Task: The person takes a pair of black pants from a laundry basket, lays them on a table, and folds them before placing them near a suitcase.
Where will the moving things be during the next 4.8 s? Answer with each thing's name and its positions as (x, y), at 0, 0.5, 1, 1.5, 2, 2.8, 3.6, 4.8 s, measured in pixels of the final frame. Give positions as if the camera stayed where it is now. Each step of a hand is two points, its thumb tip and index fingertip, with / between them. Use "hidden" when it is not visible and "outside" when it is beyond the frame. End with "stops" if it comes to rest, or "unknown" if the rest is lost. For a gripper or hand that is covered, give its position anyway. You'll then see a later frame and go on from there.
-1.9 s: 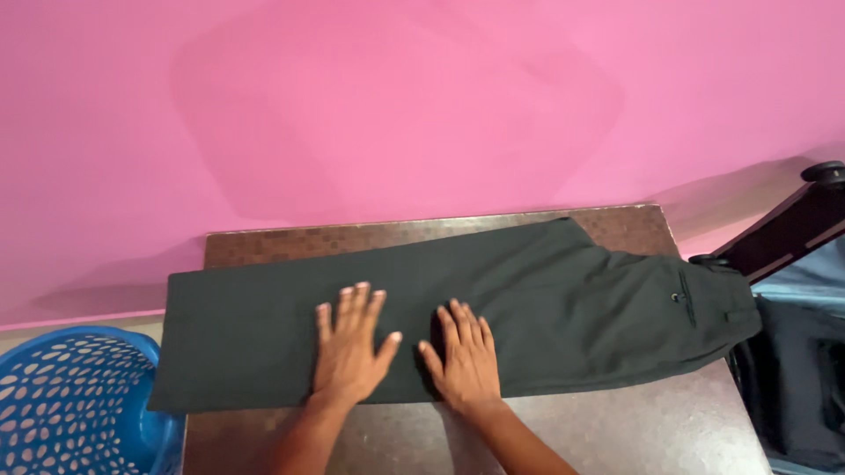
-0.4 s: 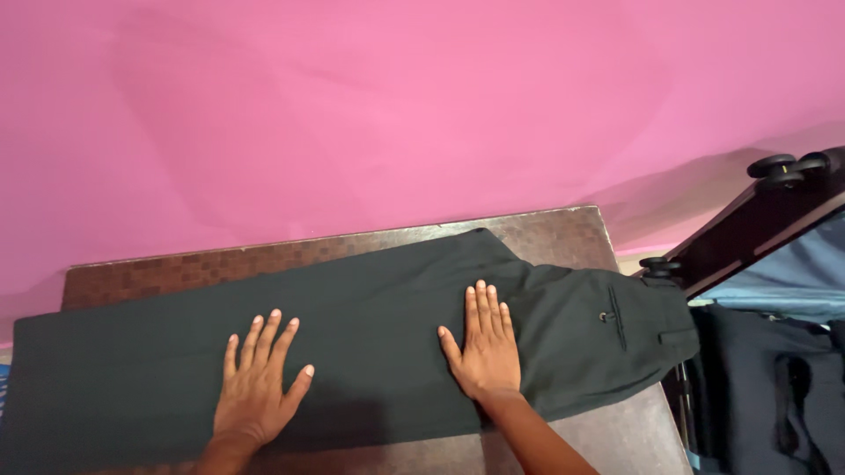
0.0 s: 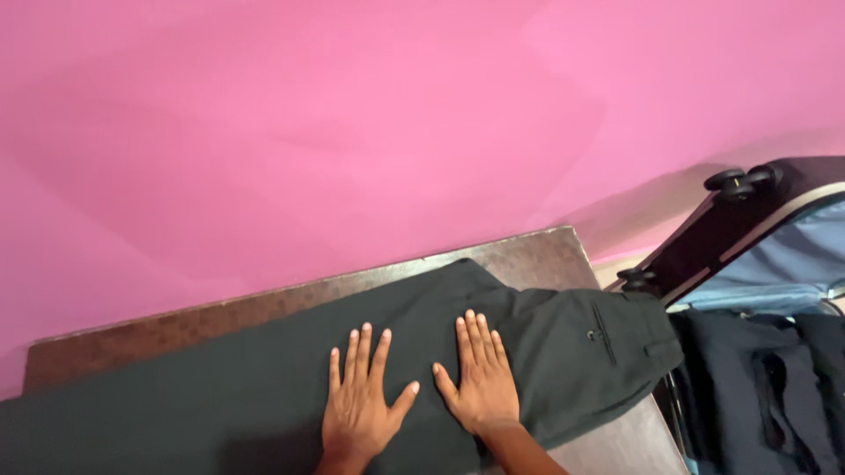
black pants: (383, 383) (383, 383) (424, 379) (417, 391) stops
left hand: (415, 385)/(383, 329) (426, 393)/(391, 329) (429, 391)/(386, 326) (432, 394)/(383, 330) (432, 391)/(384, 327) (481, 335)/(467, 290) (498, 349)/(477, 301) (503, 353)/(473, 292)
right hand: (438, 365)/(465, 319) (455, 341)/(466, 314) (483, 261)/(491, 257) (424, 340)/(431, 297) (440, 361)/(457, 317) (498, 328)/(510, 291) (522, 335)/(548, 294) (568, 334)/(598, 294)

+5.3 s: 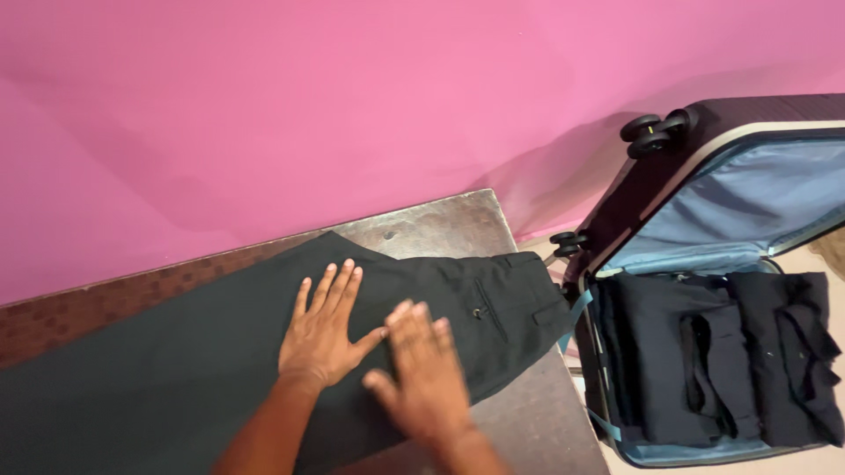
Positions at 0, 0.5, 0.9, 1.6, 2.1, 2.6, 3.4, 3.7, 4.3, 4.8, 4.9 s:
black pants: (244, 375) (244, 375) (244, 375) (244, 375) (244, 375) (244, 375) (242, 373) (232, 377) (254, 375) (264, 382) (264, 382)
left hand: (386, 331)/(358, 264) (386, 331)/(355, 265) (387, 336)/(352, 265) (386, 337)/(354, 267) (401, 339)/(370, 277) (356, 350)/(335, 303) (352, 349)/(329, 300) (353, 349)/(332, 307) (351, 349)/(331, 298) (354, 349)/(324, 295) (354, 347)/(324, 294)
right hand: (369, 381)/(398, 317) (438, 348)/(458, 308) (389, 299)/(411, 255) (451, 311)/(483, 270) (472, 311)/(505, 269) (403, 310)/(412, 272) (362, 262)/(354, 235) (359, 304)/(350, 281) (362, 317)/(361, 293) (369, 316)/(366, 288) (370, 316)/(368, 288)

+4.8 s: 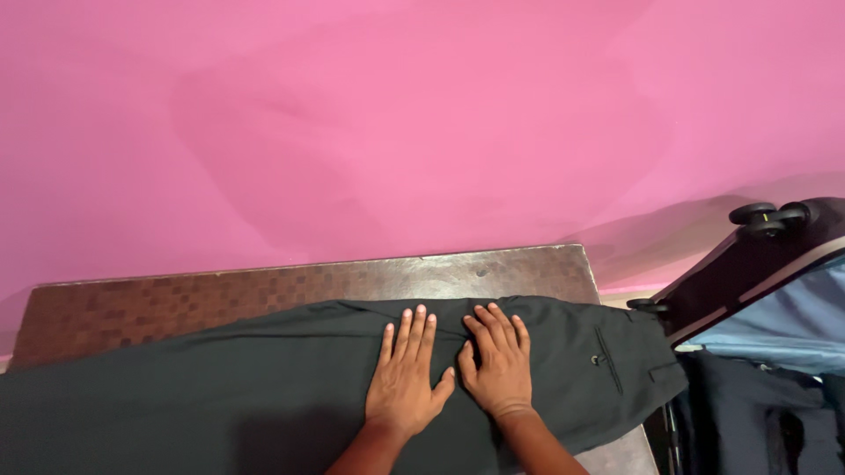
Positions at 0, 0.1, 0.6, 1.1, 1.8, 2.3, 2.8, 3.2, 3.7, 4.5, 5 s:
black pants: (379, 388) (379, 388) (379, 388) (379, 388) (360, 398) (361, 402) (379, 386) (382, 381) (384, 378) (366, 375) (370, 375)
left hand: (450, 373)/(428, 316) (451, 371)/(430, 315) (361, 375)/(352, 340) (144, 382)/(95, 360) (38, 394)/(50, 388) (118, 382)/(96, 363) (220, 380)/(184, 363) (233, 379)/(196, 353) (129, 391)/(117, 342) (137, 395)/(115, 342) (139, 396)/(116, 343)
right hand: (468, 343)/(469, 316) (468, 344)/(470, 317) (471, 331)/(485, 298) (433, 333)/(442, 295) (241, 401)/(251, 359) (274, 394)/(293, 349) (271, 394)/(286, 349) (270, 393)/(286, 350) (270, 392)/(288, 348) (210, 385)/(245, 366) (222, 364)/(249, 348)

